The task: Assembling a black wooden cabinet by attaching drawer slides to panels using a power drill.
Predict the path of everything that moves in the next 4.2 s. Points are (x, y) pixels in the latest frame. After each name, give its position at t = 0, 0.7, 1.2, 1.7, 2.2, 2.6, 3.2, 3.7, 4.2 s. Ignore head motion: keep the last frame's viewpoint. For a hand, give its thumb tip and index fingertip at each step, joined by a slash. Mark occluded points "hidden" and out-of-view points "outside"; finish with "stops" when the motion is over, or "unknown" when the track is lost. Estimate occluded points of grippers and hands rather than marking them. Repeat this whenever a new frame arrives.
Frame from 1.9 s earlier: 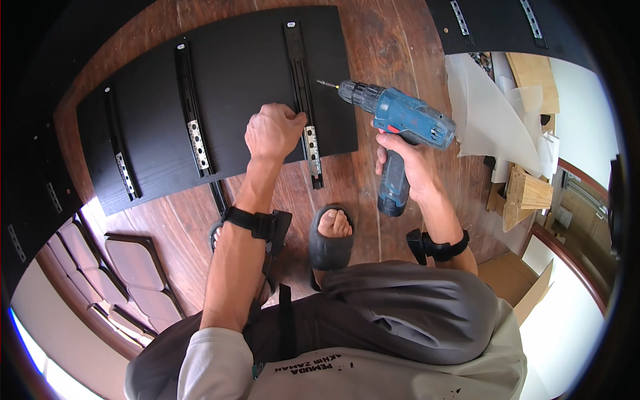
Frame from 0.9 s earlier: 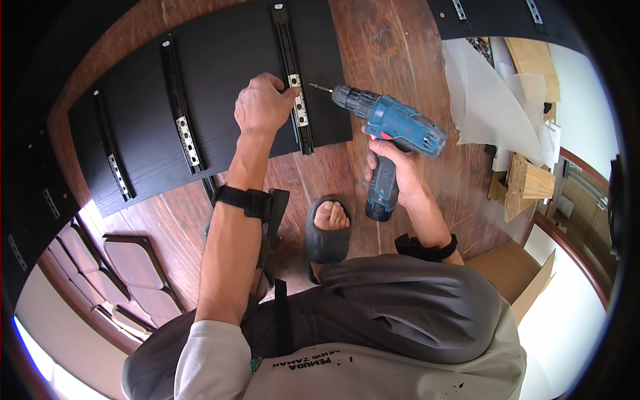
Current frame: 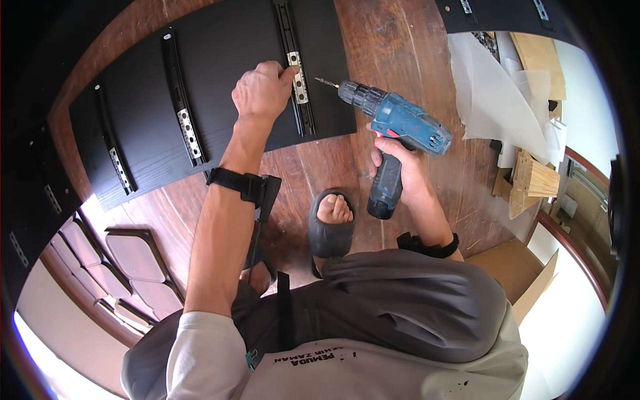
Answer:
black metal drawer slide: (295, 62) (284, 68) (272, 75) (291, 69) (294, 67) (294, 66) (295, 68) (295, 72) (293, 66)
left hand: (295, 69)/(278, 80) (286, 74)/(269, 84) (272, 82)/(256, 88) (291, 77)/(274, 81) (294, 74)/(279, 76) (293, 71)/(277, 74) (295, 76)/(277, 80) (294, 80)/(277, 82) (292, 72)/(276, 79)

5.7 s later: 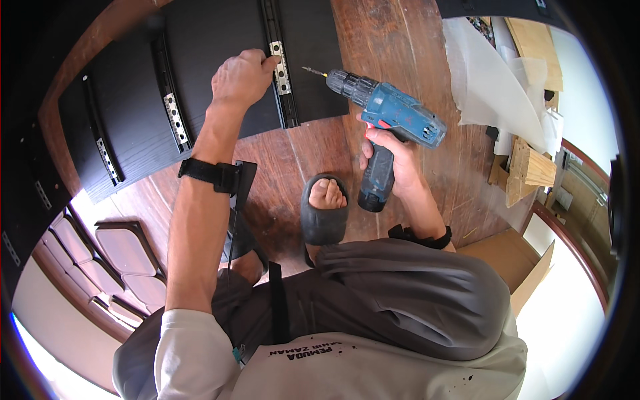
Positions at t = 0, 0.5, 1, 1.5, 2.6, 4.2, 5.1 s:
blue cordless drill: (393, 115) (392, 115) (393, 116) (386, 117) (345, 91) (324, 122) (327, 115)
left hand: (277, 57)/(259, 66) (272, 57)/(255, 67) (280, 57)/(262, 64) (281, 56)/(263, 62) (276, 112)/(275, 93) (295, 51)/(265, 51) (290, 49)/(264, 53)
right hand: (369, 131)/(362, 115) (369, 131)/(362, 114) (370, 132)/(364, 116) (360, 144)/(364, 137) (335, 121)/(339, 109) (337, 137)/(349, 132) (335, 132)/(345, 122)

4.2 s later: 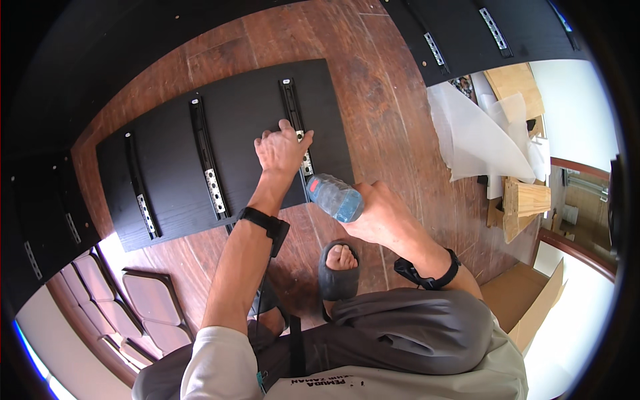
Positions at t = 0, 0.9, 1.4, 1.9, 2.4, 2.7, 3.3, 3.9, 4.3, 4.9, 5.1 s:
blue cordless drill: (336, 198) (338, 192) (338, 187) (321, 194) (328, 199) (329, 197) (330, 194) (331, 191) (326, 194) (375, 171) (398, 175)
left hand: (309, 136)/(285, 135) (305, 134)/(284, 137) (307, 206)/(297, 194) (300, 201)/(295, 189) (303, 202)/(297, 192) (305, 202)/(298, 191) (307, 202)/(298, 192) (307, 202)/(297, 192) (306, 201)/(296, 191) (288, 182)/(281, 176) (278, 171)/(283, 170)
right hand: (347, 210)/(356, 205) (345, 206)/(353, 196) (344, 200)/(351, 196) (337, 203)/(346, 201) (347, 210)/(353, 207) (343, 207)/(353, 206) (342, 203)/(352, 202) (344, 203)/(353, 200) (344, 203)/(351, 198) (361, 197)/(362, 189) (377, 201)/(373, 189)

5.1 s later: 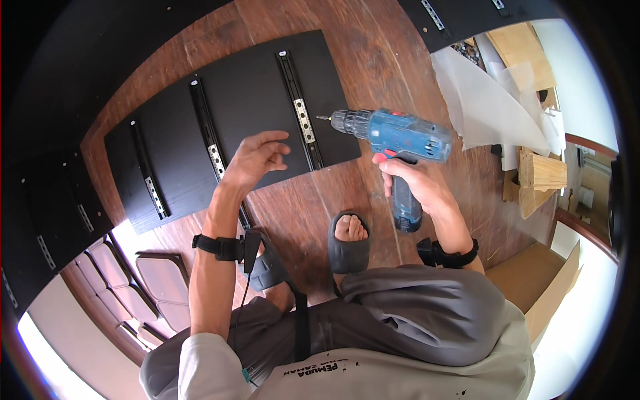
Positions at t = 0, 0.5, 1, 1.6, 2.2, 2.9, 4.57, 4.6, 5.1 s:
blue cordless drill: (402, 138) (399, 172) (399, 172) (402, 182) (408, 175) (405, 174) (349, 55) (349, 56) (330, 58)
black metal drawer slide: (300, 107) (300, 107) (300, 107) (300, 107) (300, 107) (302, 114) (304, 120) stops
left hand: (280, 141)/(286, 141) (298, 143)/(302, 150) (304, 141)/(308, 145) (314, 155)/(319, 157) (320, 171)/(312, 130) (311, 156)/(309, 131) (306, 86)/(284, 95) stops
right hand: (381, 165)/(377, 153) (386, 197)/(376, 189) (385, 196)/(374, 186) (389, 205)/(377, 202) (395, 194)/(382, 192) (393, 196)/(379, 192) (341, 82)/(345, 85) (341, 82)/(345, 85) (328, 77)/(329, 69)

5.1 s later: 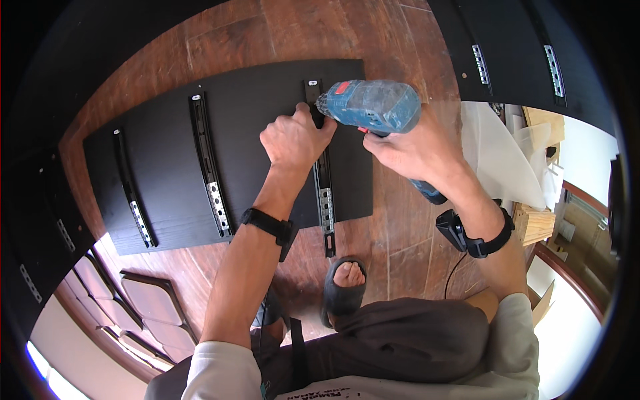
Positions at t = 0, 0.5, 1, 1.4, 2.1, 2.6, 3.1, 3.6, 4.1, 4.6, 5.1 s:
blue cordless drill: (374, 107) (371, 101) (358, 96) (357, 90) (345, 86) (354, 89) (334, 82) (366, 105) (313, 133) (286, 122) (251, 104)
black metal drawer slide: (323, 166) (323, 165) (322, 167) (322, 168) (322, 169) (322, 168) (322, 167) (322, 167) (320, 189) stops
black metal drawer slide: (207, 165) (207, 165) (207, 165) (207, 165) (207, 165) (207, 165) (207, 165) (207, 165) (207, 165) (218, 165) (220, 176)
left hand: (329, 119)/(301, 123) (329, 120)/(302, 121) (328, 117)/(301, 120) (329, 117)/(301, 119) (328, 116)/(299, 118) (328, 115)/(298, 116) (322, 119)/(297, 122) (336, 243)/(320, 245) (146, 238)/(139, 239) (221, 182)/(209, 199) (230, 199)/(218, 211)
right hand: (367, 133)/(368, 118) (365, 130)/(368, 117) (359, 129)/(364, 119) (360, 120)/(367, 111) (357, 116)/(363, 104) (360, 117)/(367, 109) (365, 115)/(371, 106) (379, 152)/(383, 138) (289, 172)/(306, 160) (255, 158)/(273, 152) (232, 137)/(254, 139)

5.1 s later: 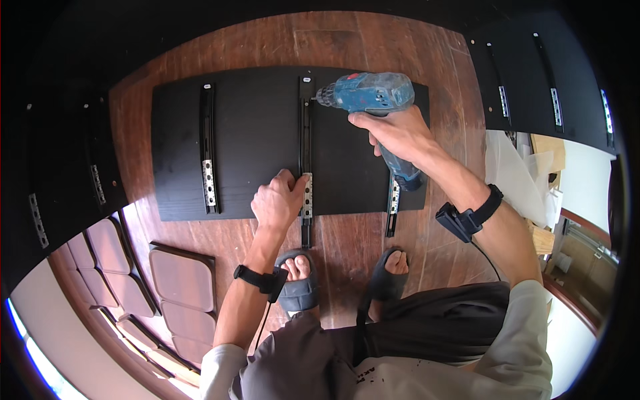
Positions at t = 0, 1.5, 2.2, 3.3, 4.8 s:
blue cordless drill: (372, 96) (336, 81) (362, 83) (383, 198) (347, 212)
black metal drawer slide: (306, 155) (308, 162) (308, 161) (307, 139) (311, 139)
left hand: (306, 180)/(288, 191) (307, 195)/(296, 193) (313, 113)/(304, 101) (310, 145)/(284, 146) (314, 148)/(290, 143)
right hand: (354, 117)/(362, 125) (339, 110)/(354, 119) (349, 114)/(362, 121) (367, 227)/(371, 216) (350, 229)/(368, 217)

